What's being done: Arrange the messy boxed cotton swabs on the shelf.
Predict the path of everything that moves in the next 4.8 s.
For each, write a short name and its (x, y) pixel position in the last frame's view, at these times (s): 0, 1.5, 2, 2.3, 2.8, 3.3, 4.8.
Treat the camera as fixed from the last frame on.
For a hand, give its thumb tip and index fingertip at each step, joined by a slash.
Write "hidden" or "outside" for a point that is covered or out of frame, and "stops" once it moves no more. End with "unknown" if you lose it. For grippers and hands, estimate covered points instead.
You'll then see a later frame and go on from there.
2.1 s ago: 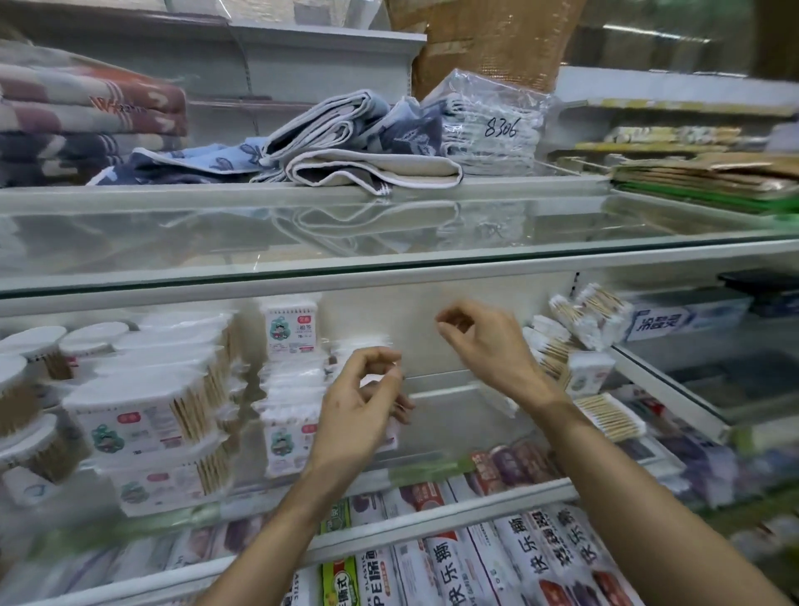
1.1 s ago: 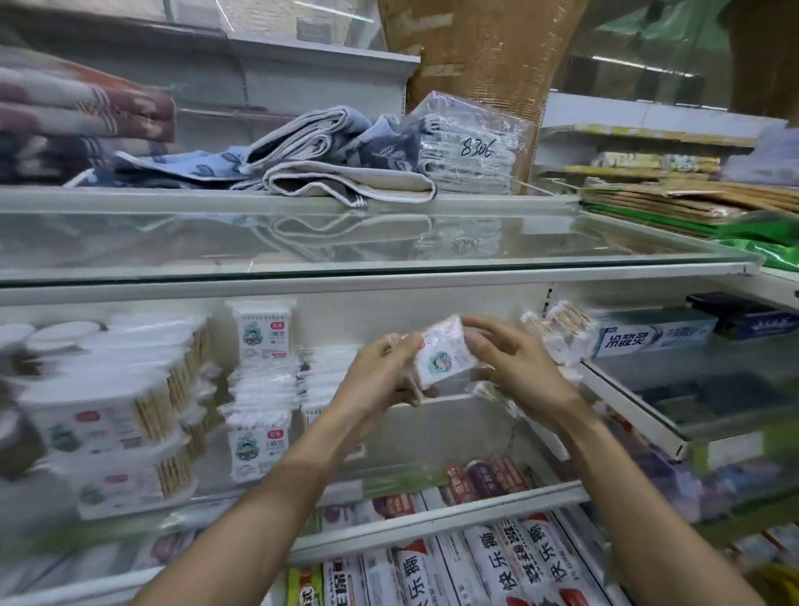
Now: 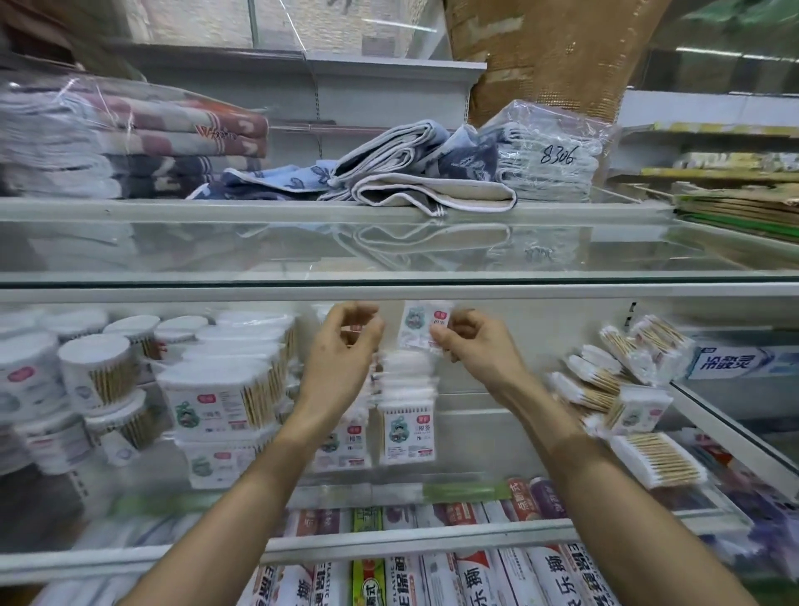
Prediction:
small cotton swab pack: (424, 326) (399, 332) stops
small cotton swab pack: (627, 354) (625, 347) (508, 367) (477, 368) (349, 335) stops
small cotton swab pack: (662, 342) (662, 342) (662, 342) (662, 342) (662, 342) (662, 342) (489, 377)
left hand: (379, 314)/(378, 307) (487, 372)/(493, 366) (477, 355)/(475, 342) (455, 354)/(449, 338) (335, 327)/(329, 314) (355, 364)/(343, 330) (465, 359)/(450, 338)
right hand: (433, 330)/(434, 326) (587, 416)/(598, 395) (527, 362)/(518, 361) (498, 362)/(490, 358) (368, 320)/(374, 320) (366, 329)/(374, 324) (504, 380)/(497, 361)

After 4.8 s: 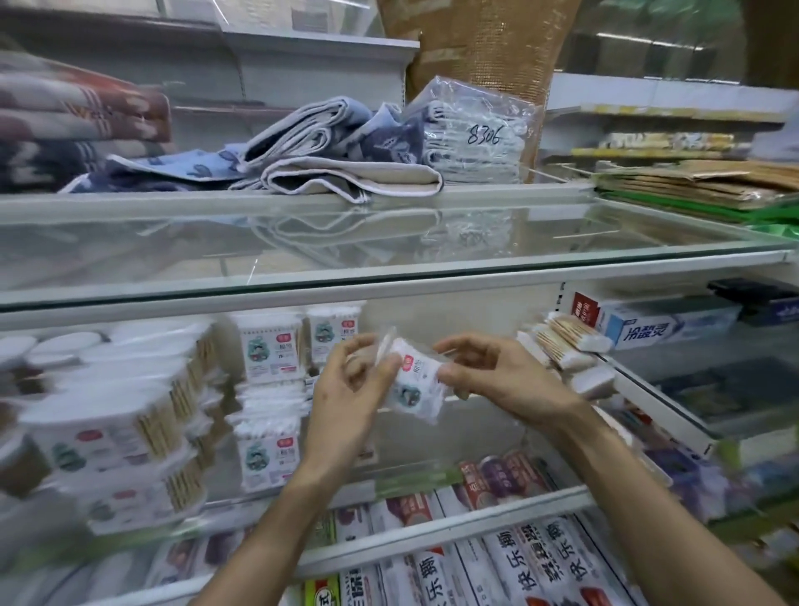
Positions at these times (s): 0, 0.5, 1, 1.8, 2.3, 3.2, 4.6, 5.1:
small cotton swab pack: (413, 379) (352, 336) (325, 342) (338, 342) (338, 342) hidden hidden hidden
small cotton swab pack: (578, 332) (578, 332) (578, 332) (566, 324) (499, 315) (332, 349) (270, 364) (258, 365)
small cotton swab pack: (559, 347) (559, 347) (559, 347) (552, 343) (473, 329) (431, 326) (328, 361) (337, 356)
left hand: (396, 356)/(381, 334) (311, 376)/(312, 363) (291, 404)/(303, 403) (452, 400)/(464, 399) (419, 372)/(420, 354) (308, 348)/(301, 333) (245, 380)/(220, 312) (317, 369)/(316, 328)
right hand: (440, 373)/(433, 353) (374, 339)/(370, 334) (341, 345)/(349, 334) (565, 368)/(566, 328) (509, 321)/(502, 320) (440, 345)/(429, 340) (346, 376)/(350, 366) (402, 346)/(404, 340)

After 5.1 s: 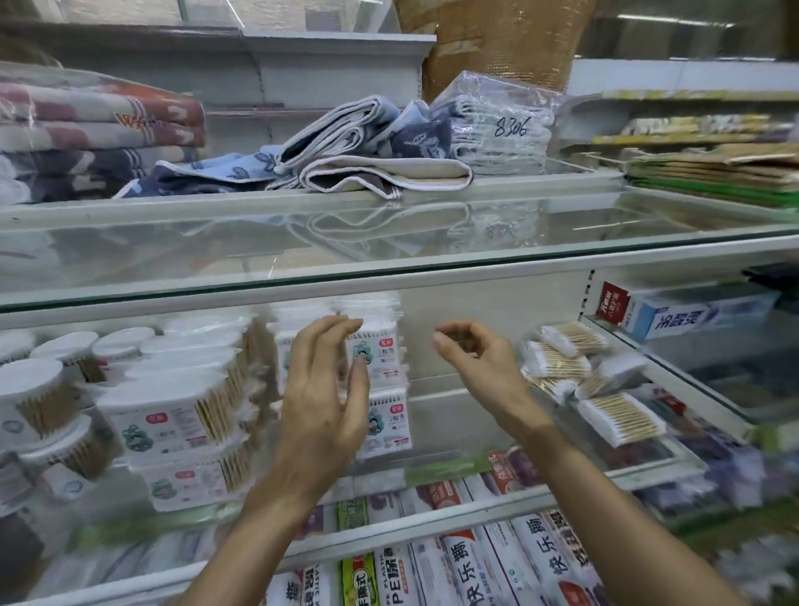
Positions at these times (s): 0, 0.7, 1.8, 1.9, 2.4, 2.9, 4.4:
small cotton swab pack: (573, 339) (576, 339) (488, 352) (471, 359) (310, 363) (302, 375) (305, 371)
small cotton swab pack: (556, 361) (556, 361) (556, 361) (556, 361) (556, 361) (556, 361) (460, 367)
left hand: (361, 357)/(360, 318) (496, 352)/(506, 345) (470, 338)/(463, 326) (452, 345)/(443, 332) (250, 379)/(255, 364) (262, 399)/(270, 384) (441, 389)/(430, 365)
right hand: (437, 336)/(438, 331) (588, 343)/(575, 319) (513, 341)/(496, 333) (492, 345)/(479, 336) (325, 348)/(333, 334) (316, 349)/(328, 311) (490, 357)/(473, 336)

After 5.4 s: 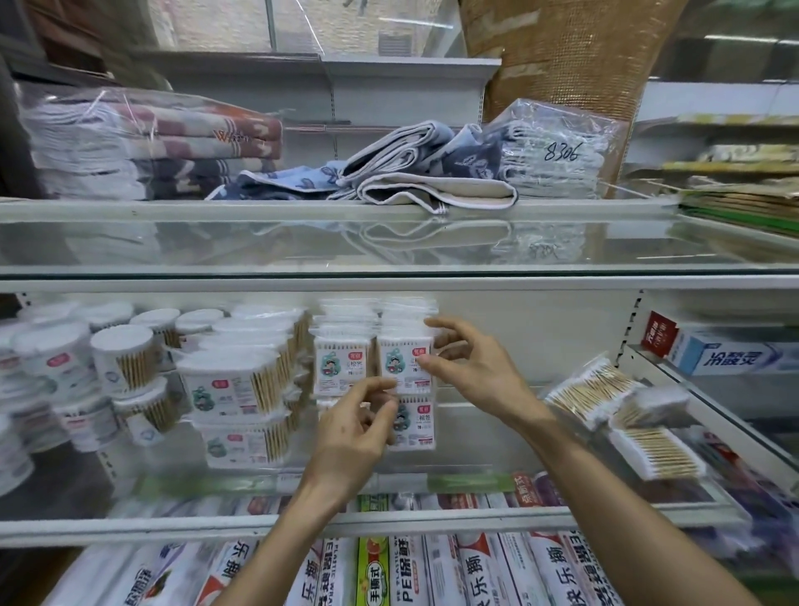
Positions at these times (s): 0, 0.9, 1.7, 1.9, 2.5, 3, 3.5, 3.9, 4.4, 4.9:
small cotton swab pack: (652, 406) (641, 408) (423, 392) (360, 408) (335, 433) stops
small cotton swab pack: (584, 395) (584, 395) (584, 395) (584, 395) (584, 395) (584, 395) (555, 395) (547, 373) (477, 385) (411, 436)
left hand: (396, 403)/(400, 384) (562, 394)/(570, 387) (412, 399)/(404, 381) (345, 413)/(338, 391) (323, 436)/(313, 417) (397, 417)/(395, 404) (516, 403)/(523, 401) (530, 388)/(501, 361) (468, 377)/(459, 354) (409, 429)/(394, 403)
right hand: (420, 357)/(424, 321) (639, 402)/(631, 384) (452, 401)/(447, 377) (384, 409)/(387, 378) (354, 426)/(355, 384) (465, 387)/(463, 375) (547, 410)/(540, 387) (576, 373)/(552, 370) (501, 400)/(485, 391) (414, 454)/(421, 450)

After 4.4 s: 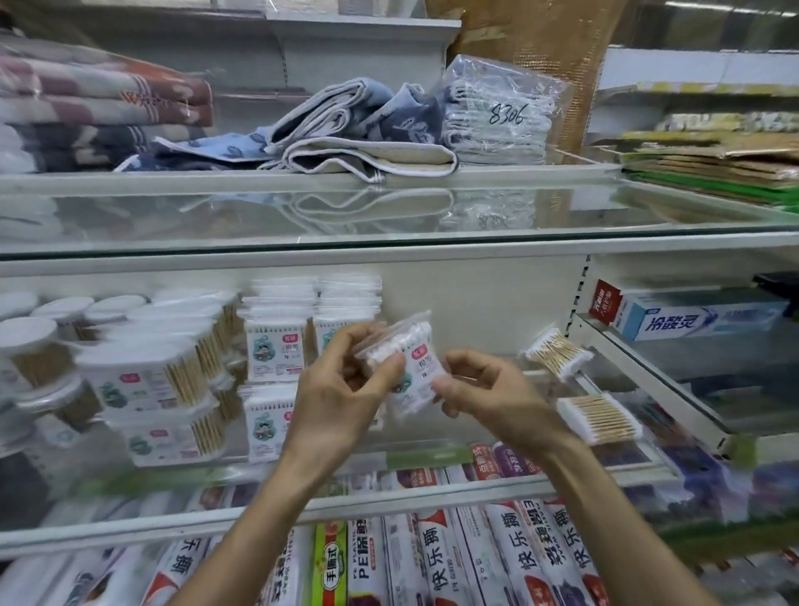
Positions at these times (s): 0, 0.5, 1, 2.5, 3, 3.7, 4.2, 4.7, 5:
small cotton swab pack: (407, 365) (351, 420) (342, 421) stops
small cotton swab pack: (558, 354) (558, 354) (558, 354) (375, 370) (279, 345) (266, 354) stops
small cotton swab pack: (599, 419) (599, 419) (599, 419) (599, 419) (599, 419) (599, 419) (577, 402) (552, 384) (506, 387)
left hand: (400, 356)/(389, 333) (346, 413)/(332, 387) (335, 379)/(339, 371) (355, 354)/(340, 336) (260, 355)/(239, 306) (269, 357)/(269, 342) (440, 363)/(450, 362) (509, 383)/(513, 359) (495, 383)/(496, 358)
right hand: (436, 378)/(424, 369) (352, 438)/(361, 434) (403, 382)/(408, 385) (401, 369)/(385, 348) (288, 337)/(294, 327) (362, 324)/(359, 326) (519, 380)/(529, 368) (562, 377)/(563, 367) (531, 353)/(517, 359)

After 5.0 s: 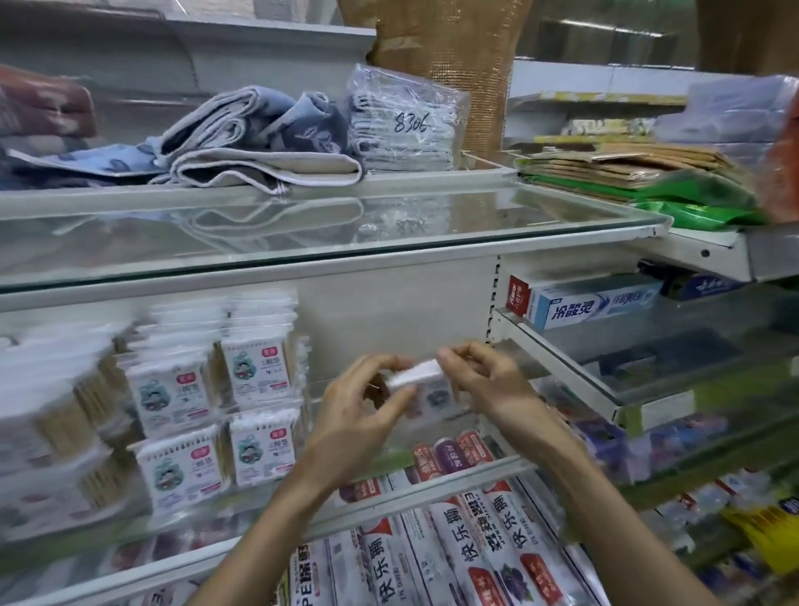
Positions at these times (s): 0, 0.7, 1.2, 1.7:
small cotton swab pack: (424, 390) (371, 366) (252, 372) (244, 380)
left hand: (413, 387)/(413, 362) (349, 365)/(342, 338) (249, 388)/(230, 371) (245, 407)/(229, 383)
right hand: (441, 355)/(434, 361) (387, 364)/(385, 348) (275, 350)/(282, 324) (259, 365)/(269, 331)

